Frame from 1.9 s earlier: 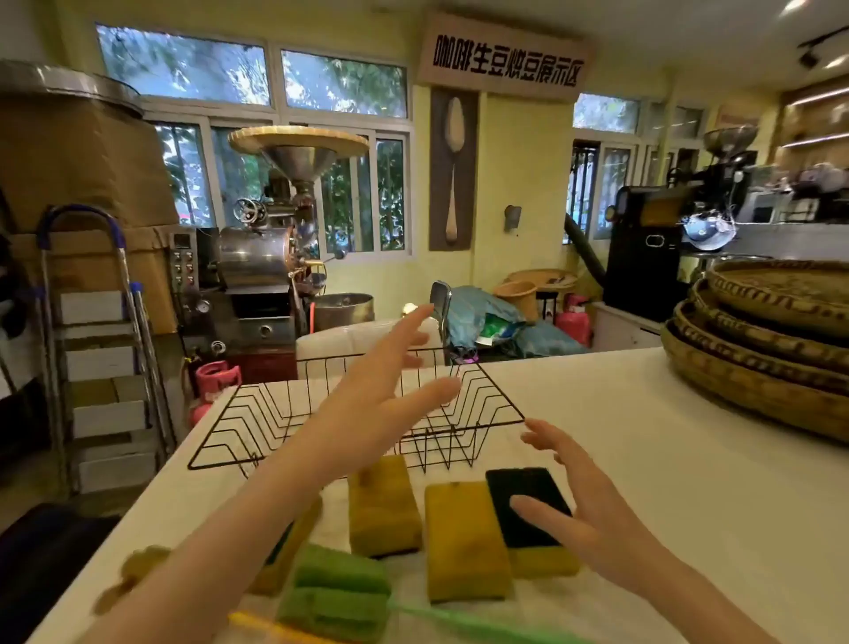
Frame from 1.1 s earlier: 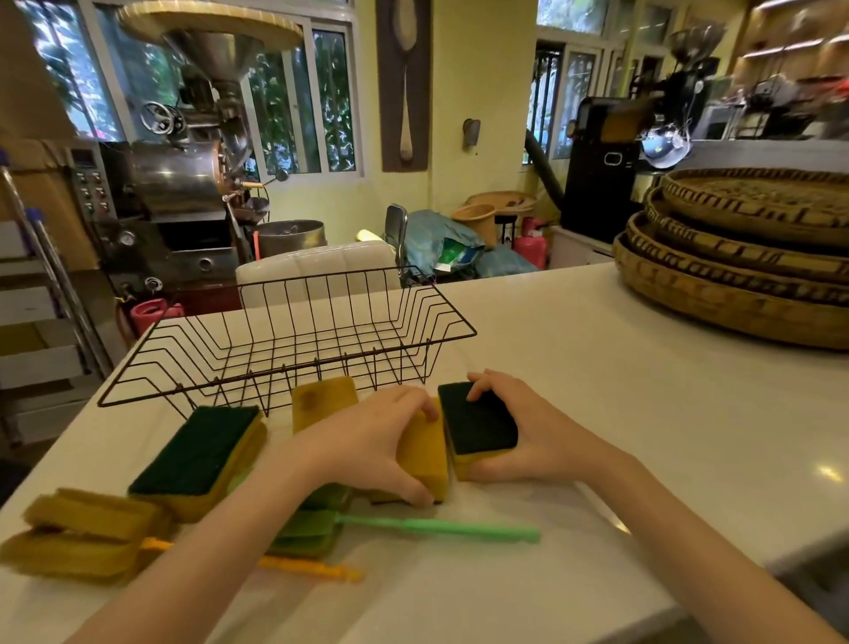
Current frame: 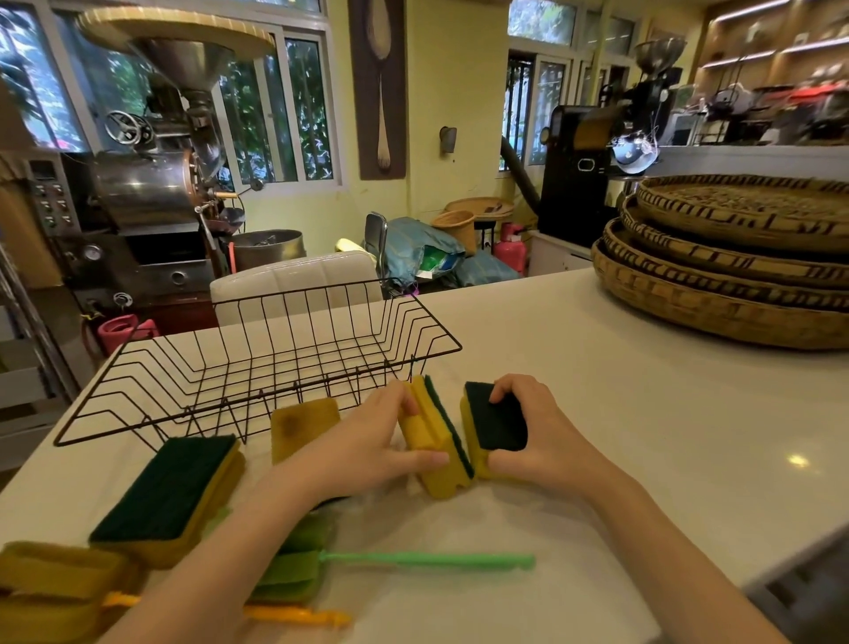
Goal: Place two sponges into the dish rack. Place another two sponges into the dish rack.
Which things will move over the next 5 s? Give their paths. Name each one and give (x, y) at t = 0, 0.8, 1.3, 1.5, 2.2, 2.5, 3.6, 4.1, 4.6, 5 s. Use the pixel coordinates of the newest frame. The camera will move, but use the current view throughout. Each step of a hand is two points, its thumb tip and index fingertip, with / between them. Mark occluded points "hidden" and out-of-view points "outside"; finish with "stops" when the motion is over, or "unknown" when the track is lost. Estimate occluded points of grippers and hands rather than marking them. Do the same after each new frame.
yellow sponge with dark green pad: (495, 425) (487, 433) (493, 427) (479, 373) (285, 293) (267, 329) (261, 358) stops
yellow sponge with green pad: (436, 436) (423, 439) (425, 435) (406, 381) (226, 324) (212, 364) (211, 371) (210, 370) (203, 367) (203, 367)
stained yellow sponge with green pad: (305, 432) (305, 432) (305, 432) (305, 432) (305, 432) (305, 432) (305, 432) (305, 432) (305, 432) (313, 454)
yellow sponge with green pad: (170, 497) (170, 497) (170, 497) (170, 497) (170, 497) (170, 497) (170, 497) (170, 497) (170, 497) (201, 491)
left hand: (456, 459)/(428, 421) (435, 487)/(424, 428) (434, 467)/(423, 417) (419, 407)/(408, 363) (222, 345)/(218, 311) (211, 378)/(212, 349) (210, 384)/(213, 353) (210, 374)/(219, 351) (229, 416)/(231, 336) (229, 482)/(231, 423)
right hand: (486, 460)/(484, 397) (473, 474)/(474, 406) (487, 459)/(466, 402) (467, 409)/(448, 347) (272, 314)/(267, 257) (250, 341)/(243, 302) (244, 375)/(238, 331) (245, 374)/(239, 337) (250, 394)/(228, 340) (288, 496)/(256, 437)

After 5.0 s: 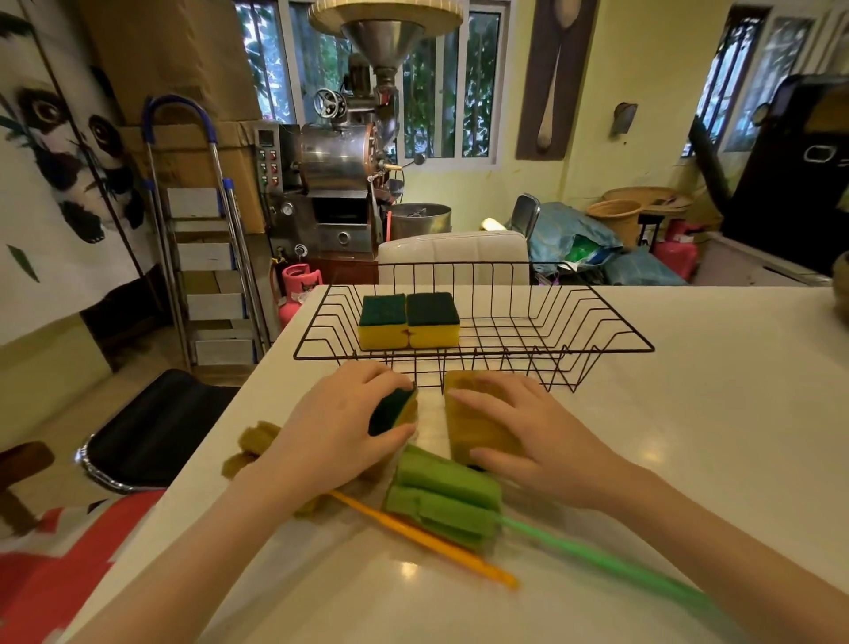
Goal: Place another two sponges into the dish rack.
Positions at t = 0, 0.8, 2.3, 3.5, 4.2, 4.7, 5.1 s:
stained yellow sponge with green pad: (480, 418) (531, 430) (525, 309) (530, 309) (525, 324) (525, 323) (525, 309)
yellow sponge with green pad: (382, 422) (383, 412) (423, 320) (485, 326) (480, 324) (483, 317) (479, 314)
left hand: (422, 422)/(425, 371) (411, 429)/(412, 375) (442, 344)/(442, 287) (518, 319)/(486, 307) (500, 332)/(483, 303) (497, 326)/(493, 302) (516, 307)/(525, 252)
right hand: (467, 450)/(444, 388) (553, 387)/(544, 397) (535, 304)/(539, 256) (511, 283)/(540, 268) (501, 298)/(524, 293) (512, 312)/(518, 296) (507, 284)/(501, 248)

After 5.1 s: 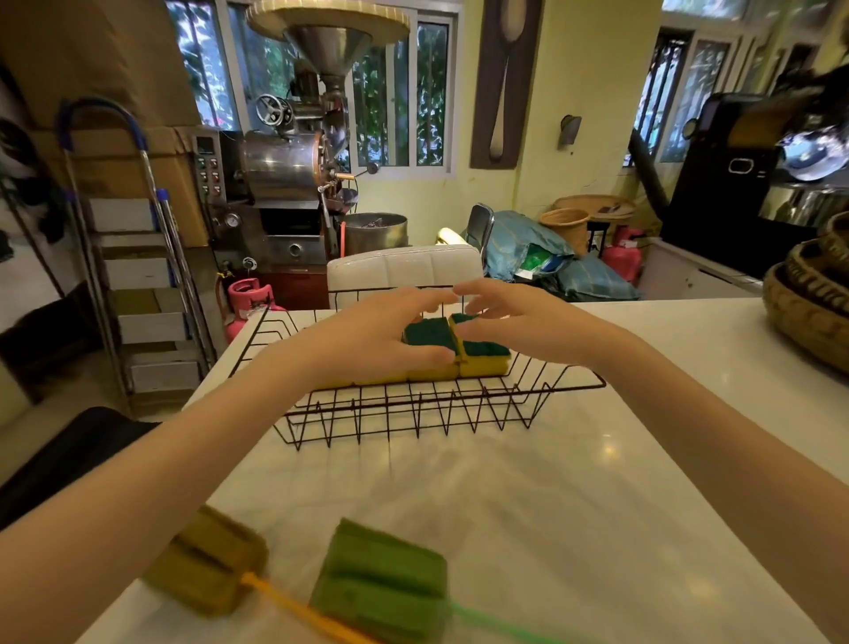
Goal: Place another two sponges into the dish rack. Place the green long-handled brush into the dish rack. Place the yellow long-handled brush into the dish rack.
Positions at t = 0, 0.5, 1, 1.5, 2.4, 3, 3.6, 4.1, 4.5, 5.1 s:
green long-handled sponge brush: (448, 607) (448, 607) (458, 595) (437, 454) (380, 368) (375, 387) stops
yellow long-handled sponge brush: (255, 582) (255, 582) (255, 582) (255, 582) (255, 582) (255, 582) (255, 582) (255, 582) (260, 588) (289, 462)
left hand: (459, 352)/(468, 289) (459, 604)/(480, 460) (418, 627)/(442, 532) (404, 480)/(418, 400) (347, 382)/(357, 342) (336, 401)/(353, 361) (334, 373)/(345, 325) (279, 487)/(265, 380) (238, 612)/(246, 487) (257, 480)/(239, 387)
right hand: (450, 324)/(444, 282) (492, 586)/(463, 478) outside/(500, 601) (520, 486)/(485, 463) (430, 368)/(422, 377) (417, 392)/(405, 396) (395, 356)/(378, 322) (292, 533)/(280, 417) outside/(247, 562) (329, 520)/(300, 482)

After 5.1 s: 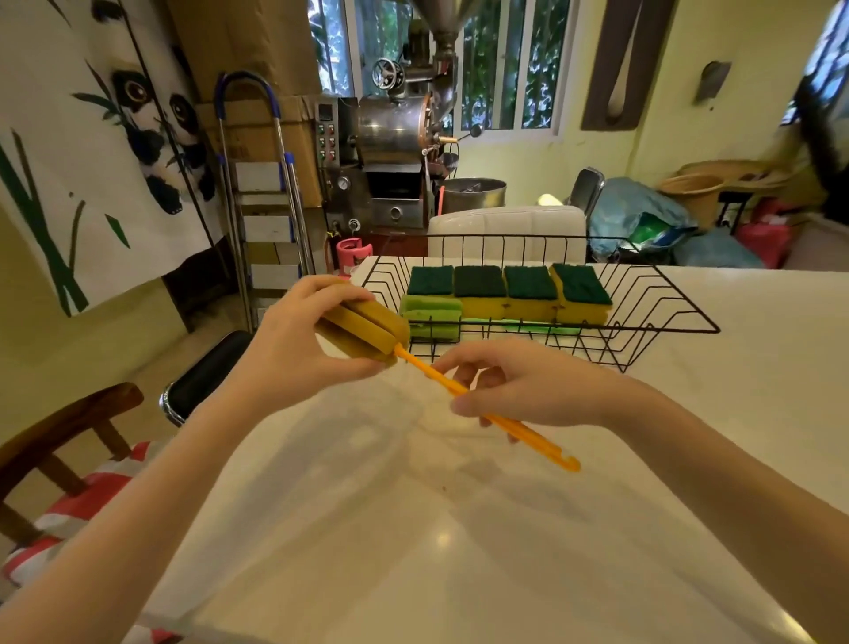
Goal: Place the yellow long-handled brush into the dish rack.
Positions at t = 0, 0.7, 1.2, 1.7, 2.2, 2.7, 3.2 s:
yellow long-handled sponge brush: (409, 357) (491, 251) (542, 196) (575, 193) (546, 284) (552, 332) (544, 342)
left hand: (385, 365)/(376, 290) (477, 251)/(473, 190) (528, 222)/(492, 203) (518, 252)/(531, 247) (479, 294)/(490, 297) (494, 317)/(509, 331) (513, 310)/(507, 342)
right hand: (442, 400)/(417, 372) (507, 255)/(494, 267) (549, 221)/(532, 211) (542, 210)/(541, 198) (574, 292)/(551, 252) (588, 339)/(571, 309) (559, 325)/(561, 320)

